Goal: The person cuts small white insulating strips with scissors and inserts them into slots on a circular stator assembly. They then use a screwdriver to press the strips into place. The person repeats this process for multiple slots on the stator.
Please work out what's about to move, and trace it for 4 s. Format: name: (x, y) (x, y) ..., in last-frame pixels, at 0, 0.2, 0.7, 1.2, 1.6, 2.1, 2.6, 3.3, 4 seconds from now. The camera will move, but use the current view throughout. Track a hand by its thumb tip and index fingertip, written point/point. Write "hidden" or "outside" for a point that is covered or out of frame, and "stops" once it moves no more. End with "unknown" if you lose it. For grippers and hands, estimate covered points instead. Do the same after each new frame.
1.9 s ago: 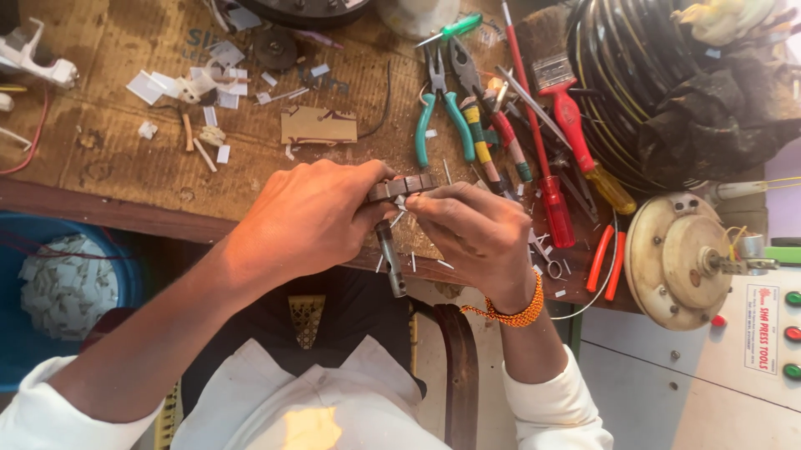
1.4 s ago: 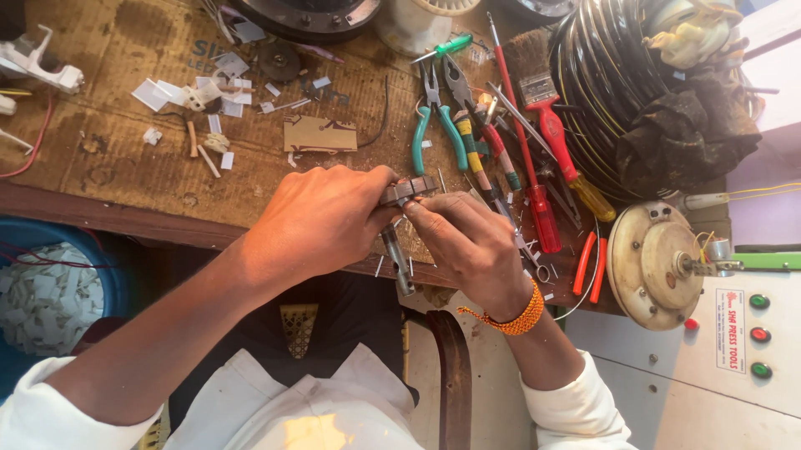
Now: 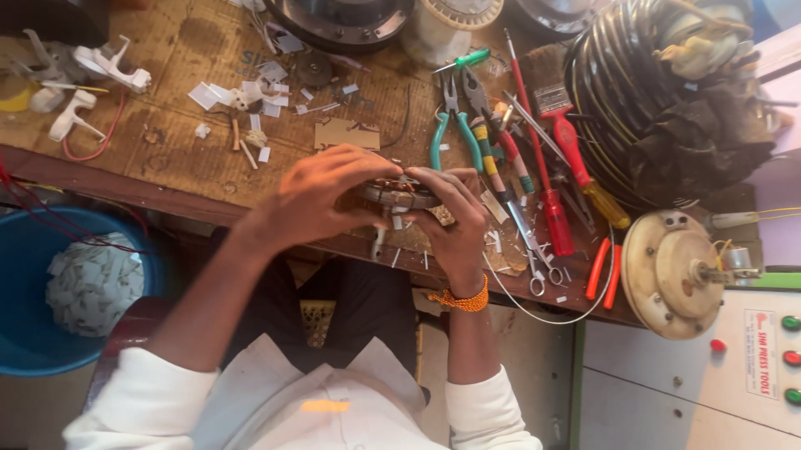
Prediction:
circular stator with copper coils: (393, 195) (392, 191) (401, 187) (401, 184) (402, 182) (404, 180) (406, 180) (407, 183) (418, 179)
left hand: (388, 224)/(401, 167) (396, 214)/(394, 164) (404, 204)/(389, 167) (402, 199)/(388, 168) (405, 209)/(391, 160) (408, 199)/(394, 167) (407, 199)/(398, 170) (406, 202)/(401, 177) (410, 196)/(424, 161)
right hand: (397, 214)/(415, 169) (396, 212)/(418, 170) (401, 198)/(419, 172) (402, 194)/(418, 171) (401, 199)/(424, 161) (419, 202)/(427, 180) (425, 203)/(430, 182) (441, 210)/(436, 186) (446, 189)/(444, 148)

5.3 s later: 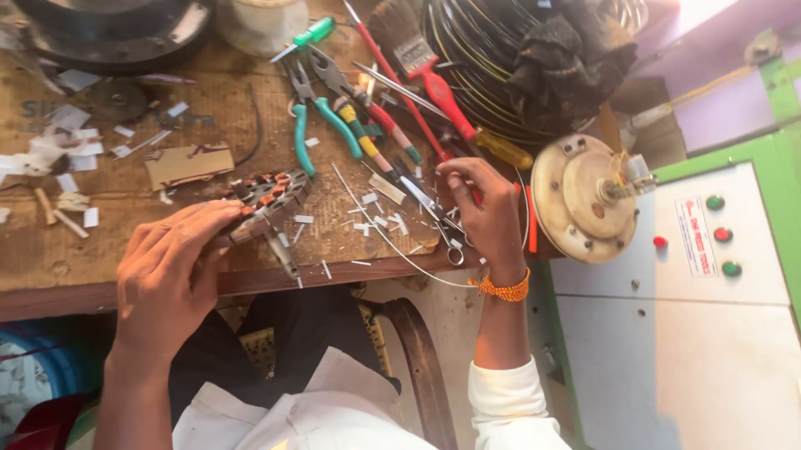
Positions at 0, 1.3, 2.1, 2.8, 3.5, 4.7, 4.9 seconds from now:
circular stator with copper coils: (257, 210) (223, 207) (235, 202) (233, 201) (239, 198) (261, 199) (267, 192)
small green-handled screwdriver: (305, 37) (322, 83) (338, 227) (304, 231) (303, 241) (371, 219) (369, 221)
left hand: (218, 242)/(234, 204) (250, 230)/(222, 190) (253, 216)/(231, 182) (267, 212)/(238, 179) (267, 206)/(252, 178) (277, 219)/(270, 179) (278, 210)/(277, 171)
right hand: (451, 177)/(444, 166) (333, 78)/(341, 63) (322, 226)/(359, 200) (294, 228)/(313, 208) (294, 234)/(312, 227) (363, 217)/(393, 200) (364, 216)/(392, 199)

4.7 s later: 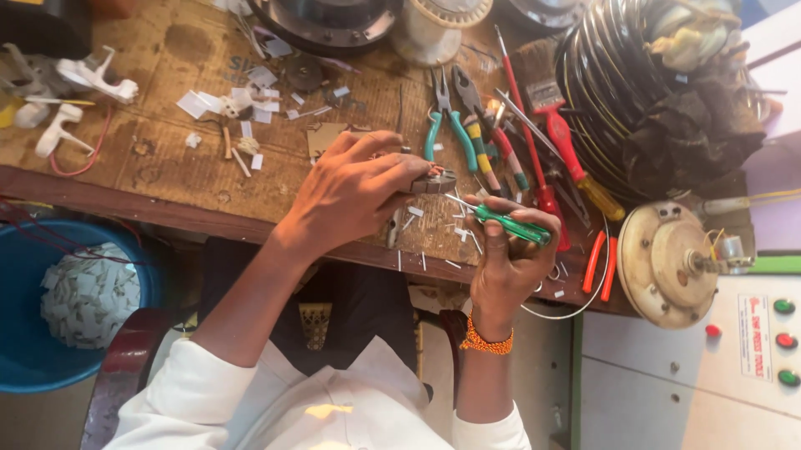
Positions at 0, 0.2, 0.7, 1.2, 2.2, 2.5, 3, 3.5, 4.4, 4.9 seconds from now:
small green-handled screwdriver: (503, 221) (502, 221) (487, 217) (459, 240) (477, 216) (463, 228) (540, 125) (518, 107) stops
left hand: (409, 199)/(426, 164) (408, 193)/(430, 159) (402, 190)/(435, 160) (405, 186)/(436, 159) (410, 183)/(435, 160) (410, 186)/(435, 160) (400, 195)/(426, 160) (395, 198)/(404, 156) (403, 208)/(404, 156) (176, 124)/(186, 111)
right hand: (489, 219)/(517, 212) (491, 218)/(516, 211) (466, 214)/(486, 212) (440, 233)/(458, 235) (458, 211)/(475, 203) (437, 214)/(455, 208) (568, 131)/(558, 114) (426, 186)/(425, 140) (411, 199)/(414, 138) (456, 186)/(457, 165)

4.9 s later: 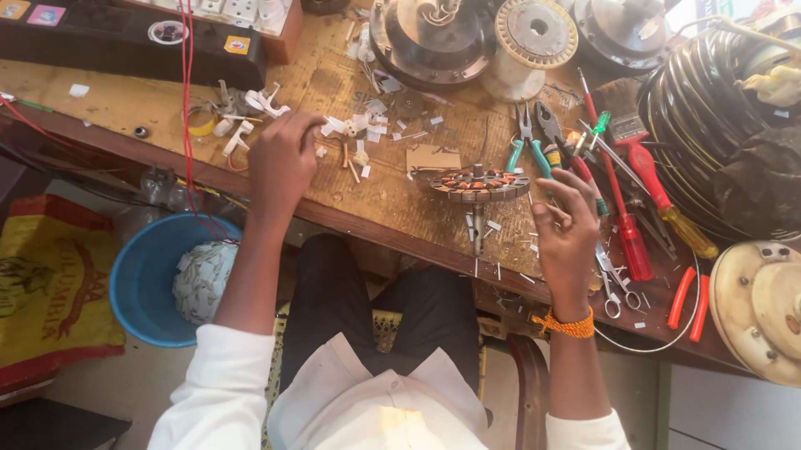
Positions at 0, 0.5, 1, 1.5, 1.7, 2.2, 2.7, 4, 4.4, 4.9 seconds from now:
steel scissors: (608, 273) (608, 273) (608, 273) (613, 279) (604, 267) (643, 330) (516, 360) (665, 333) (567, 302) (568, 321)
white insulating paper piece: (328, 126) (301, 140) (326, 190) (350, 239) (359, 257) (476, 289) (541, 293) (523, 278) (509, 307) (510, 302)
left hand: (311, 134)/(320, 124) (302, 152)/(302, 136) unknown
right hand: (536, 201)/(538, 183) (622, 247)/(616, 240) (656, 303)/(648, 298) (627, 324)/(638, 297) (624, 317)/(633, 294) (617, 388)/(618, 359) (496, 425)/(475, 366) (578, 369)/(572, 329) (504, 324)/(515, 312) (491, 324)/(510, 317)

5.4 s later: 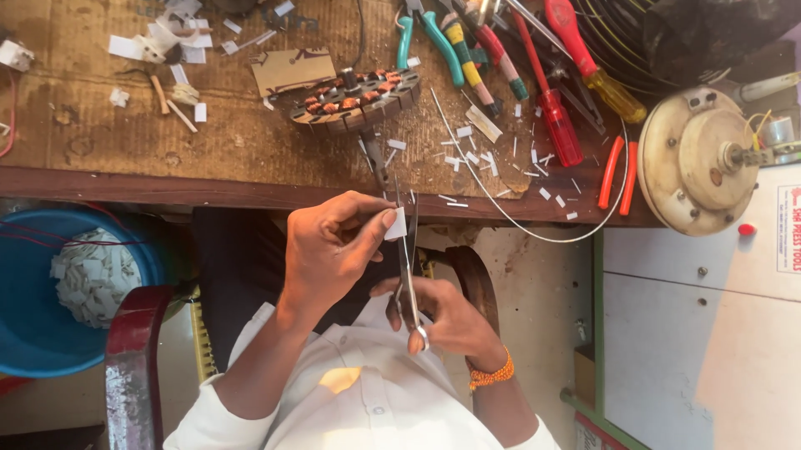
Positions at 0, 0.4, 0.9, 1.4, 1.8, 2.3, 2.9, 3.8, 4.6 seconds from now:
steel scissors: (408, 275) (418, 261) (423, 263) (435, 271) (436, 272) (434, 261) (547, 238) (435, 276) (423, 274)
white insulating paper piece: (396, 225) (402, 223) (409, 225) (426, 223) (425, 222) (420, 215) (442, 238) (418, 223) (407, 221)
left hand: (390, 214)/(392, 207) (395, 214)/(397, 209) (401, 215)/(403, 215) (417, 214)/(417, 218) (418, 213)/(418, 217) (412, 204)/(415, 207) (434, 240)/(426, 238) (407, 217)/(410, 213) (399, 215)/(401, 213)
right hand: (406, 353)/(378, 297) (425, 343)/(391, 293) (414, 343)/(410, 311) (428, 349)/(406, 298) (439, 347)/(406, 301) (426, 337)/(424, 321) (453, 250)/(469, 222) (434, 357)/(416, 305) (422, 347)/(416, 319)

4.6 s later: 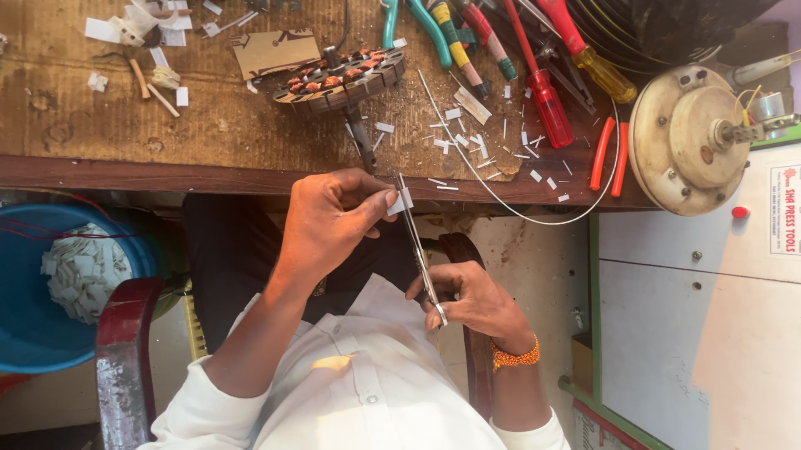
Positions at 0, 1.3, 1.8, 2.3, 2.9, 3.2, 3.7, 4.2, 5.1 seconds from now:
steel scissors: (418, 256) (439, 225) (411, 253) (415, 248) (497, 188) (490, 128) stops
white insulating paper piece: (399, 201) (381, 182) (386, 202) (381, 194) (380, 184) (385, 190) (378, 203) (380, 212) (378, 202)
left hand: (391, 195)/(393, 194) (368, 180)/(373, 161) (382, 195)/(384, 189) (373, 185)/(379, 182) (368, 183)/(371, 177) (374, 187)/(380, 182) (369, 208)/(371, 200) (370, 211)/(374, 210) (372, 216)/(364, 203)
right hand: (418, 328)/(412, 302) (411, 288)/(404, 256) (403, 334)/(393, 290) (409, 321)/(410, 301) (472, 252)/(471, 213) (509, 176)/(529, 157) (387, 210)/(384, 188) (387, 220)/(389, 207) (381, 200)/(380, 197)

